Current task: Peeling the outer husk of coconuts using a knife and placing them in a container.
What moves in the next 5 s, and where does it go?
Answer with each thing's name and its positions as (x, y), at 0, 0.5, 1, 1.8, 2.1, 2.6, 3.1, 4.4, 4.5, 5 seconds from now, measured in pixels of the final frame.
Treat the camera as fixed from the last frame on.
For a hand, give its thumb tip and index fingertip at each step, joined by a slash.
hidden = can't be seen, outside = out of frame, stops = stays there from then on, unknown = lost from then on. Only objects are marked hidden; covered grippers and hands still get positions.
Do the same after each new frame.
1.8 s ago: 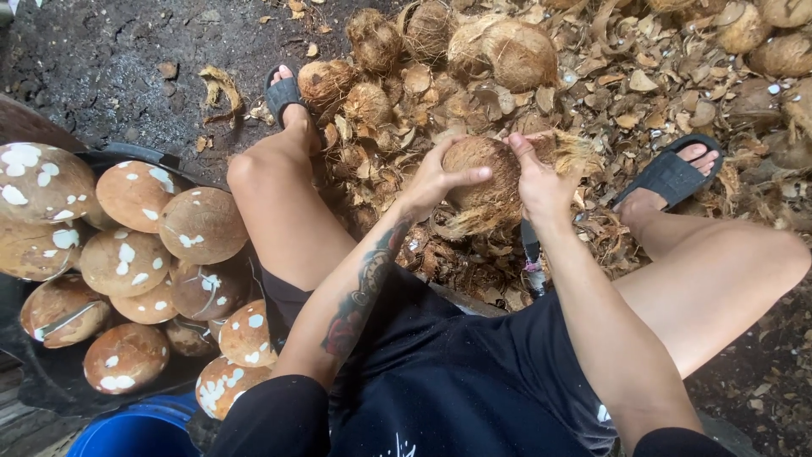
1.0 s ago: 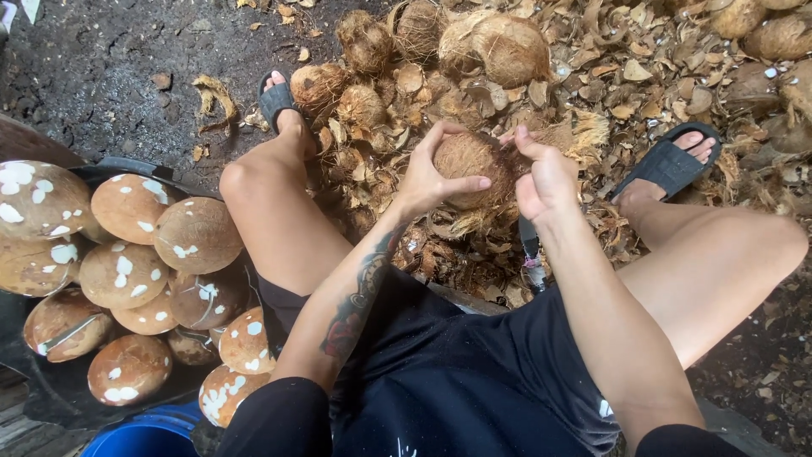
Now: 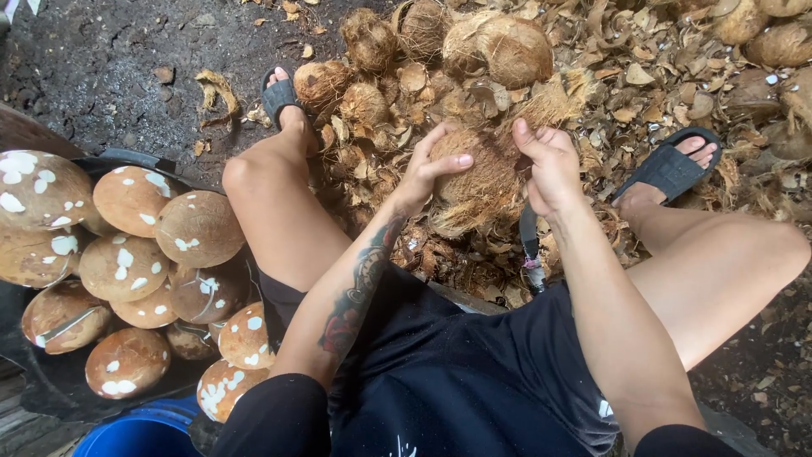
thick strip of coconut husk: (551, 104) (547, 106) (554, 109) (566, 119) (572, 124) (580, 127) (560, 132) (552, 143) (560, 143) (560, 145)
left hand: (473, 158)/(470, 130) (477, 163)/(475, 136) (481, 166)/(476, 131) (479, 171)/(479, 135) (479, 170)/(476, 135) (477, 174)/(476, 139) (481, 173)/(482, 132) stops
right hand: (528, 117)/(534, 144) (509, 124)/(525, 148) (523, 124)/(537, 149) (530, 132)/(537, 148) (532, 128)/(553, 145) (543, 128)/(559, 145) (513, 130)/(516, 167) (489, 151)/(534, 163) (491, 152)/(502, 148) (507, 141)/(515, 185)

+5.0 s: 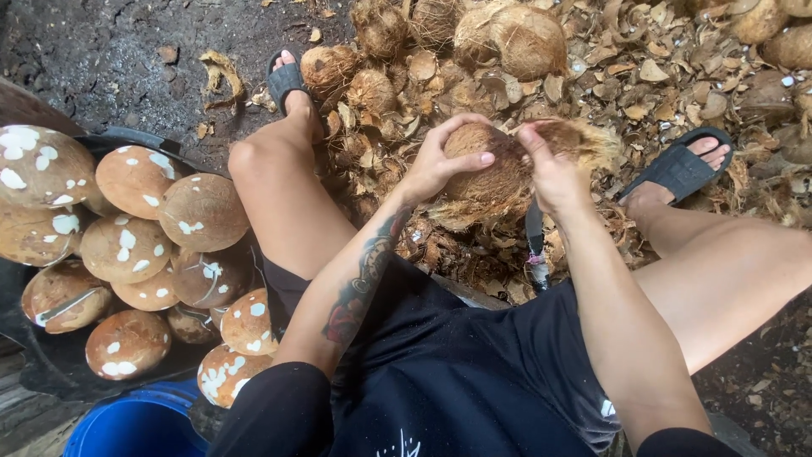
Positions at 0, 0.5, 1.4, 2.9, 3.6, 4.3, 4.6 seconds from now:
brown hairy coconut: (486, 168) (485, 164) (477, 166) (470, 164) (468, 174) (493, 159) (473, 138)
thick strip of coconut husk: (574, 141) (614, 132) (634, 110) (577, 151) (770, 197) hidden hidden
left hand: (495, 162)/(494, 123) (488, 155)/(498, 115) (464, 152)/(487, 120) (448, 141)/(467, 114) (450, 143)/(470, 132) (476, 131)/(484, 108) (436, 121)/(436, 124)
right hand: (520, 135)/(525, 180) (566, 113)/(560, 118) (583, 99)/(600, 98) (571, 179)/(589, 165) (766, 228)/(794, 221) (665, 144)/(662, 131) (482, 216)/(519, 118)

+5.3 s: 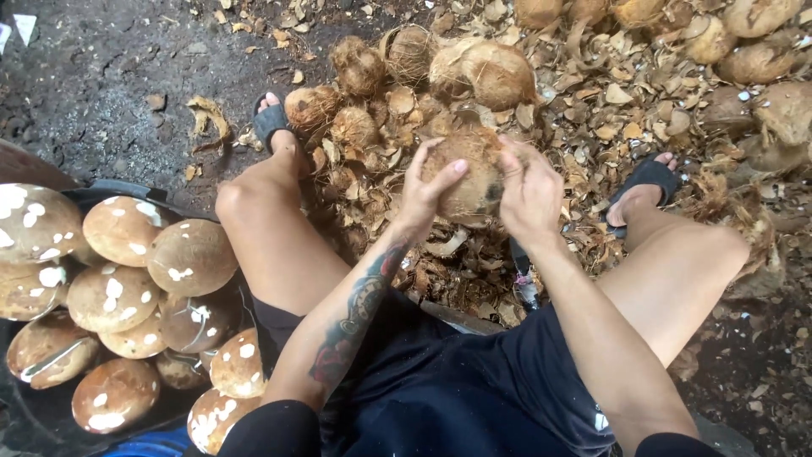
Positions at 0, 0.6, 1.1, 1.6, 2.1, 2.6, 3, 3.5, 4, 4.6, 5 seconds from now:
brown hairy coconut: (466, 176) (453, 172) (465, 191) (469, 189) (468, 199) (457, 199) (461, 194) (470, 194) (460, 193) (468, 200) (473, 200)
thin strip of coconut husk fibers: hidden hidden hidden hidden (490, 226) (515, 199) (519, 163) (542, 151) (538, 145) (512, 143) (549, 121)
left hand: (471, 163)/(455, 137) (478, 170)/(444, 134) (467, 173)/(457, 149) (463, 167)/(458, 145) (460, 182)/(463, 156) (444, 171)/(440, 159) (448, 162)/(441, 150) (452, 168)/(444, 177) (439, 164)/(443, 149) (470, 172)/(468, 164) (474, 179)/(479, 154)
right hand: (509, 154)/(502, 144) (493, 179)/(501, 174) (511, 197)/(497, 202) (518, 179)/(501, 188) (509, 194)/(526, 226) (531, 176)/(543, 209) (495, 169)/(493, 168) (524, 149)/(511, 166) (524, 144)/(509, 157) (498, 163)/(496, 177) (539, 125)/(526, 145)

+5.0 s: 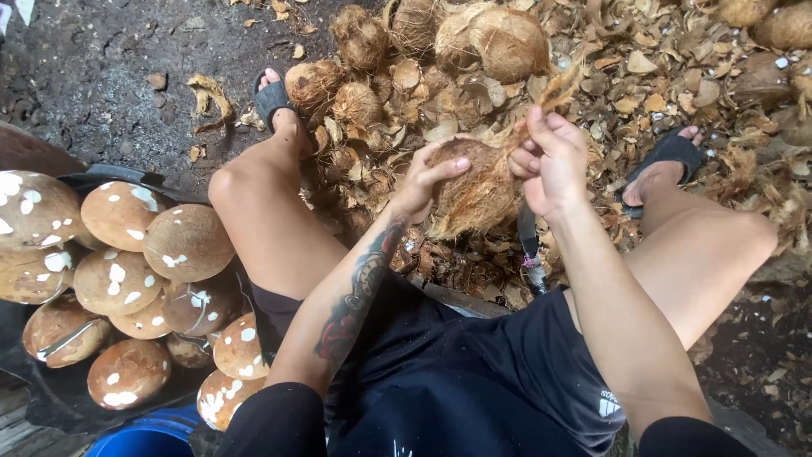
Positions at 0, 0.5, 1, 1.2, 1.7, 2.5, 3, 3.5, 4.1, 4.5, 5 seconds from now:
brown hairy coconut: (472, 184) (471, 186) (489, 210) (496, 204) (495, 190) (497, 160) (449, 144) (453, 165) (458, 162) (464, 169) (473, 176)
thin strip of coconut husk fibers: (549, 98) (540, 95) (567, 120) (609, 133) (782, 195) hidden hidden hidden hidden hidden hidden
left hand: (472, 163)/(478, 136) (454, 163)/(466, 138) (493, 200)/(510, 168) (499, 183)/(512, 158) (482, 166)/(490, 149) (480, 128)/(480, 122) (437, 124)/(421, 120) (454, 134)/(416, 137) (444, 132)/(432, 140) (463, 137)/(454, 154) (476, 143)/(475, 132)
right hand: (538, 102)/(525, 125) (498, 138)/(511, 156) (573, 151)/(570, 171) (599, 159)/(590, 178) (763, 218)/(759, 223) (608, 139)/(601, 121) (481, 158)/(466, 124) (481, 134)/(474, 136) (466, 133)/(476, 125) (486, 126)/(487, 131) (486, 136)/(480, 144)

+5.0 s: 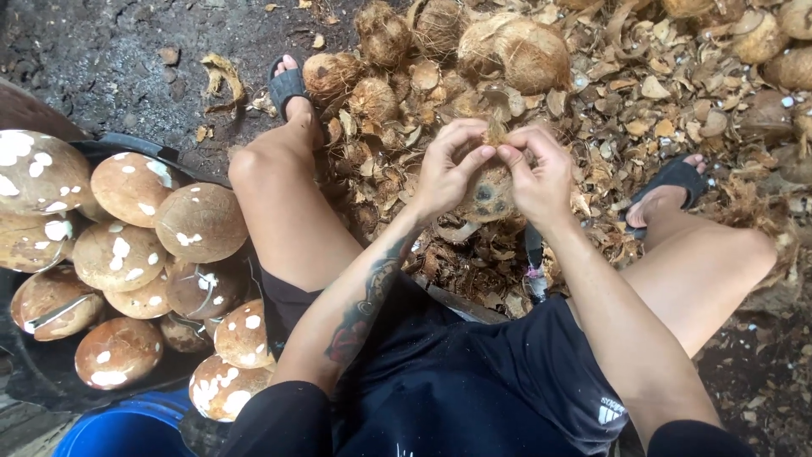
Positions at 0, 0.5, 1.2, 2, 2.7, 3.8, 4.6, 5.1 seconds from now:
tuft of coconut husk fibers: (496, 129) (512, 131) (538, 127) (500, 139) (527, 119) (541, 119) (536, 128) (526, 115)
left hand: (495, 148)/(495, 137) (510, 179)/(493, 139) (504, 196)/(483, 137) (508, 190)/(488, 147) (504, 201)/(487, 134) (510, 207)/(488, 130) (517, 219)/(509, 151) (504, 206)/(494, 146)
right hand: (505, 143)/(499, 150) (526, 125)/(525, 131) (508, 134)/(528, 151) (495, 151)/(503, 158) (520, 118)/(521, 124) (527, 121)/(528, 126) (537, 120)/(526, 146) (503, 142)/(510, 124)

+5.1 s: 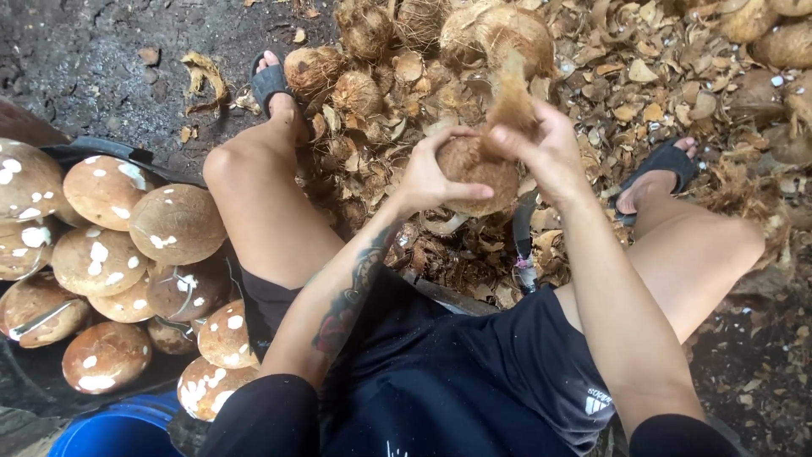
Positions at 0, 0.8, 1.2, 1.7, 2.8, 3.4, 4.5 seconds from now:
tuft of coconut husk fibers: (511, 102) (526, 114) (556, 107) hidden (552, 100) (534, 98) (531, 92)
left hand: (494, 195)/(482, 135) (507, 206)/(493, 130) (498, 184)/(482, 119) (486, 179)/(476, 142) (487, 174)/(460, 123) (489, 189)/(473, 117) (488, 192)/(469, 118)
right hand: (488, 131)/(496, 112) (511, 118)/(526, 122) (554, 111)/(559, 130) (495, 158)/(491, 152) (502, 131)/(506, 131) (521, 121)/(519, 120) (525, 127)/(518, 120)

